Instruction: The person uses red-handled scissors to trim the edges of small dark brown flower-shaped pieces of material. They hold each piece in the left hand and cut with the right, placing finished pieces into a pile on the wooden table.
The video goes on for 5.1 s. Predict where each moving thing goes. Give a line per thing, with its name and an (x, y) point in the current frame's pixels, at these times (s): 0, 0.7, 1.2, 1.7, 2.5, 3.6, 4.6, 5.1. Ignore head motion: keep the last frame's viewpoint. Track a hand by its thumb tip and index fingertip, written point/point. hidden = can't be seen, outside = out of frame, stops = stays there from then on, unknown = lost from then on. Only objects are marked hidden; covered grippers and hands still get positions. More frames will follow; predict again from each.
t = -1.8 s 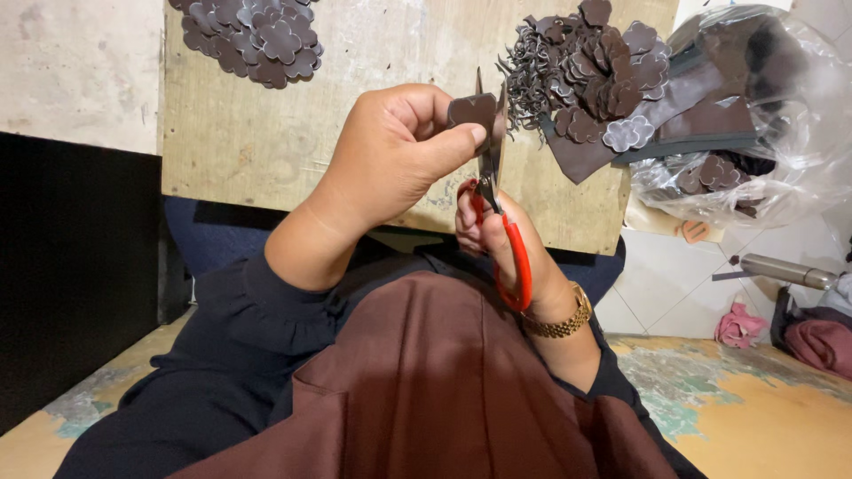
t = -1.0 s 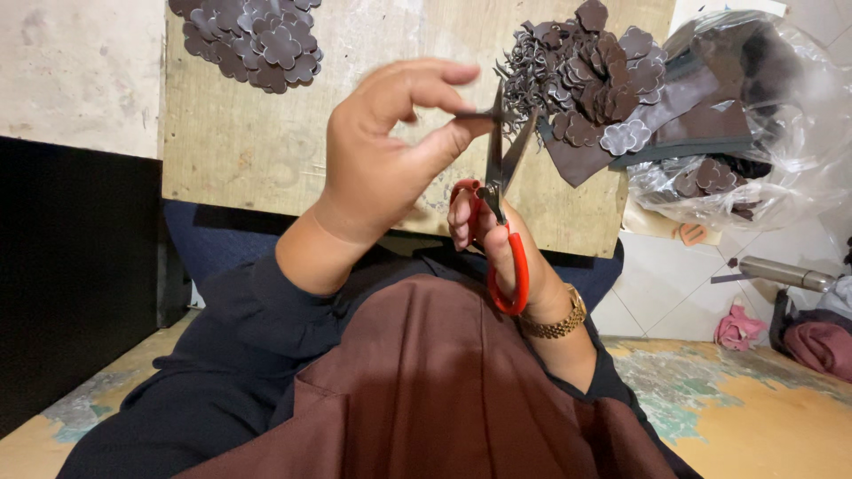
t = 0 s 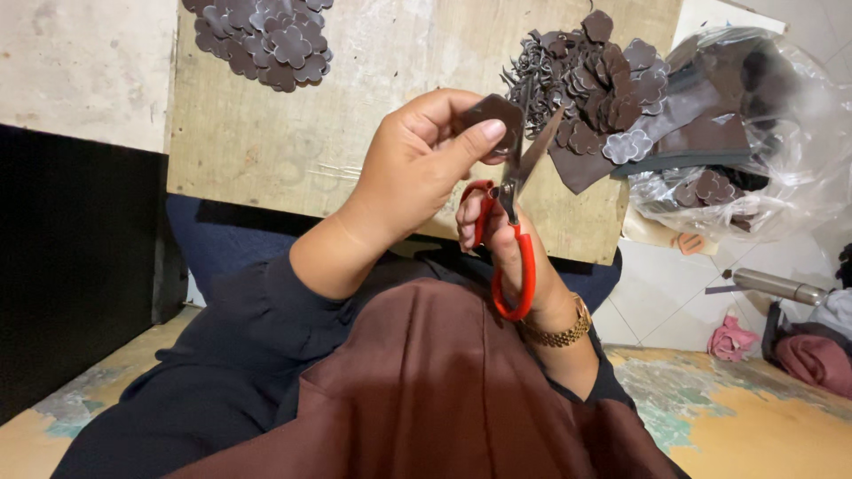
red-handled scissors: (507, 197) (503, 194) (489, 200) (487, 204) (500, 207) (506, 208) (511, 203) (511, 200)
dark brown flower-shaped piece: (497, 126) (500, 129) (474, 141) (474, 149) (492, 160) (500, 161) (509, 159) (511, 157)
left hand: (496, 128)/(507, 115) (502, 141)/(496, 130) (476, 150)/(470, 141) (477, 164)/(471, 150) (491, 168)/(480, 164) (498, 165)/(489, 165) (504, 163)/(493, 167) (508, 159)/(497, 170)
right hand: (507, 234)/(465, 214) (508, 211)/(467, 219) (501, 225)/(453, 208) (499, 238)/(453, 213) (515, 244)/(463, 225) (514, 244)/(465, 207) (521, 227)/(479, 227) (511, 214)/(482, 221)

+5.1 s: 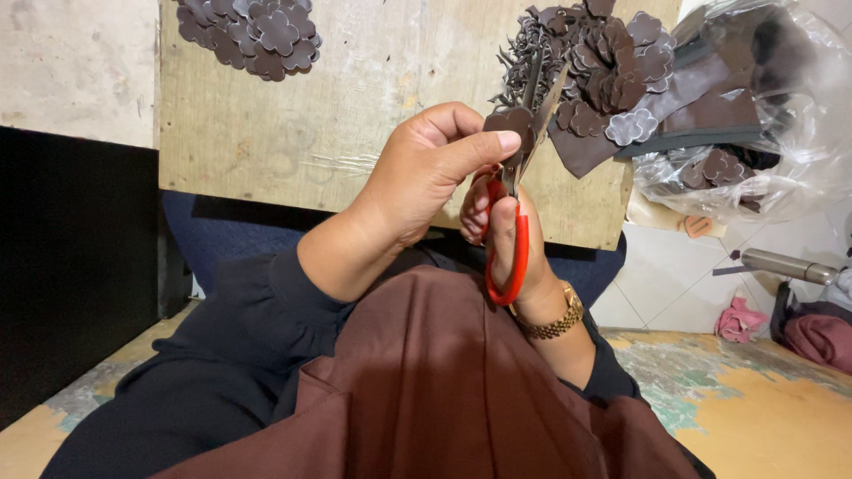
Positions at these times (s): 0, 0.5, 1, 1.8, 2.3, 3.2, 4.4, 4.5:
red-handled scissors: (510, 184) (504, 177) (503, 176) (489, 177) (479, 184) (490, 185) stops
dark brown flower-shaped piece: (509, 134) (496, 125) (489, 122) (469, 110) (458, 116) (476, 109) (483, 117) (482, 116)
left hand: (505, 137)/(493, 150) (491, 128)/(480, 132) (489, 124)/(472, 128) (464, 102)/(465, 112) (460, 114)/(459, 119) (472, 109)/(466, 122) (481, 125)/(471, 133) (481, 123)/(472, 131)
right hand: (510, 199)/(479, 207) (507, 196)/(478, 215) (505, 195)/(479, 217) (499, 202)/(458, 205) (491, 210)/(447, 208) (499, 208)/(460, 212) (512, 219)/(461, 195) (511, 214)/(465, 205)

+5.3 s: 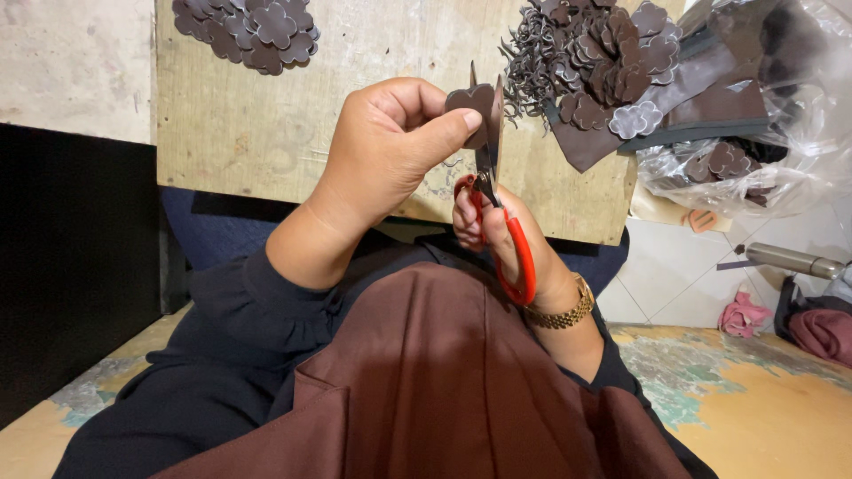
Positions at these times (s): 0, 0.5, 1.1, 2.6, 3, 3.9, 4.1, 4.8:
dark brown flower-shaped piece: (471, 114) (467, 111) (465, 111) (482, 138) (478, 137) (476, 132) (472, 130) (458, 116)
left hand: (466, 118)/(462, 126) (466, 119)/(462, 124) (467, 119)/(463, 116) (479, 140)/(473, 137) (478, 138)/(469, 135) (475, 134)/(464, 132) (470, 131)/(459, 129) (460, 112)/(455, 112)

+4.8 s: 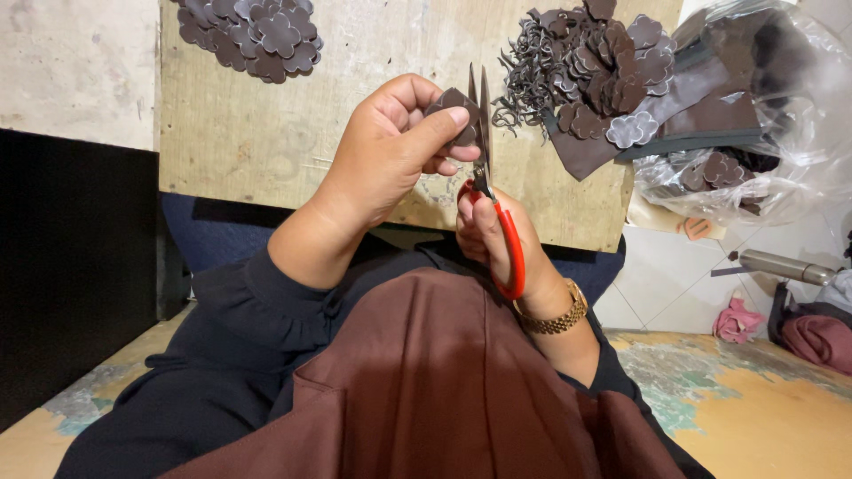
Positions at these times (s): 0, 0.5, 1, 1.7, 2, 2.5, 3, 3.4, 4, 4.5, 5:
red-handled scissors: (482, 181) (479, 179) (469, 195) (472, 200) (475, 200) (475, 206) (476, 205) (472, 207) (468, 209) (468, 206) (481, 205)
dark brown flower-shaped piece: (455, 116) (448, 104) (449, 119) (457, 134) (457, 133) (461, 139) (456, 137) (454, 141) (451, 148) (449, 145) (464, 148)
left hand: (456, 112)/(452, 112) (455, 113)/(453, 111) (450, 132)/(450, 114) (462, 150)/(449, 114) (462, 147)/(447, 114) (465, 152)/(449, 123) (459, 149)/(445, 121) (451, 155)/(436, 116) (453, 163)/(435, 119) (451, 156)/(432, 121) (466, 162)/(449, 127)
right hand: (486, 199)/(473, 226) (481, 198)/(469, 222) (475, 219)/(445, 228) (479, 227)/(448, 225) (484, 224)/(460, 237) (490, 241)/(453, 242) (491, 234)/(463, 241) (486, 238)/(462, 246) (483, 239)/(456, 245) (481, 236)/(455, 242) (497, 237)/(463, 238)

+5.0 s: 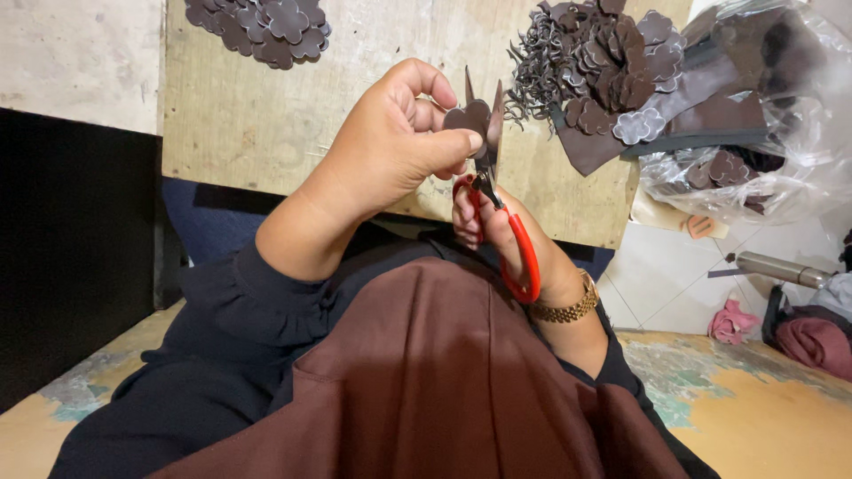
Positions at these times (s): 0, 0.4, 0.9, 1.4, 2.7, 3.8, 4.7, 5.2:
red-handled scissors: (485, 184) (489, 183) (495, 183) (496, 182) (486, 174) (494, 160) (489, 173) (489, 173)
dark brown flower-shaped piece: (467, 125) (481, 133) (488, 136) (489, 136) (469, 123) (460, 115) stops
left hand: (469, 139)/(451, 104) (476, 135)/(467, 127) (483, 139)/(475, 130) (486, 142)/(477, 142) (471, 115)/(472, 121) (466, 108)/(465, 111) (473, 111)/(473, 120) (474, 114)/(471, 123)
right hand: (502, 213)/(466, 219) (508, 226)/(453, 206) (512, 212)/(459, 204) (517, 217)/(455, 218) (499, 200)/(459, 201) (499, 181)/(473, 201) (490, 198)/(463, 199) (496, 196)/(471, 211)

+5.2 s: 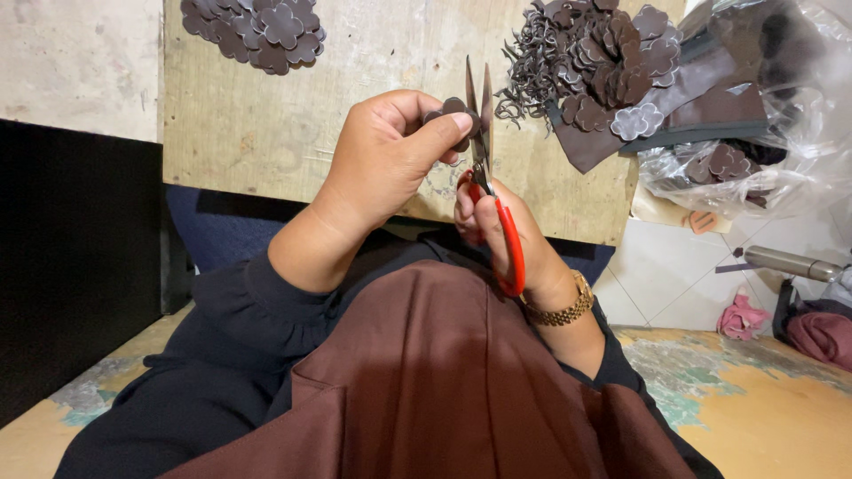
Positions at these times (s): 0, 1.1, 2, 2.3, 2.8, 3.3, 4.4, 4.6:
red-handled scissors: (481, 178) (474, 185) (476, 184) (466, 193) stops
left hand: (463, 121)/(461, 129) (455, 137)/(439, 93) (455, 134)/(456, 139) (451, 140)/(453, 145) (454, 141)/(457, 147) (454, 139)/(453, 149) (445, 138)/(441, 150) (446, 142)/(442, 153)
right hand: (487, 201)/(465, 216) (485, 214)/(449, 217) (483, 210)/(463, 226) (476, 218)/(445, 221) (476, 216)/(447, 222) (481, 216)/(453, 227) (481, 216)/(459, 228) (481, 222)/(451, 229)

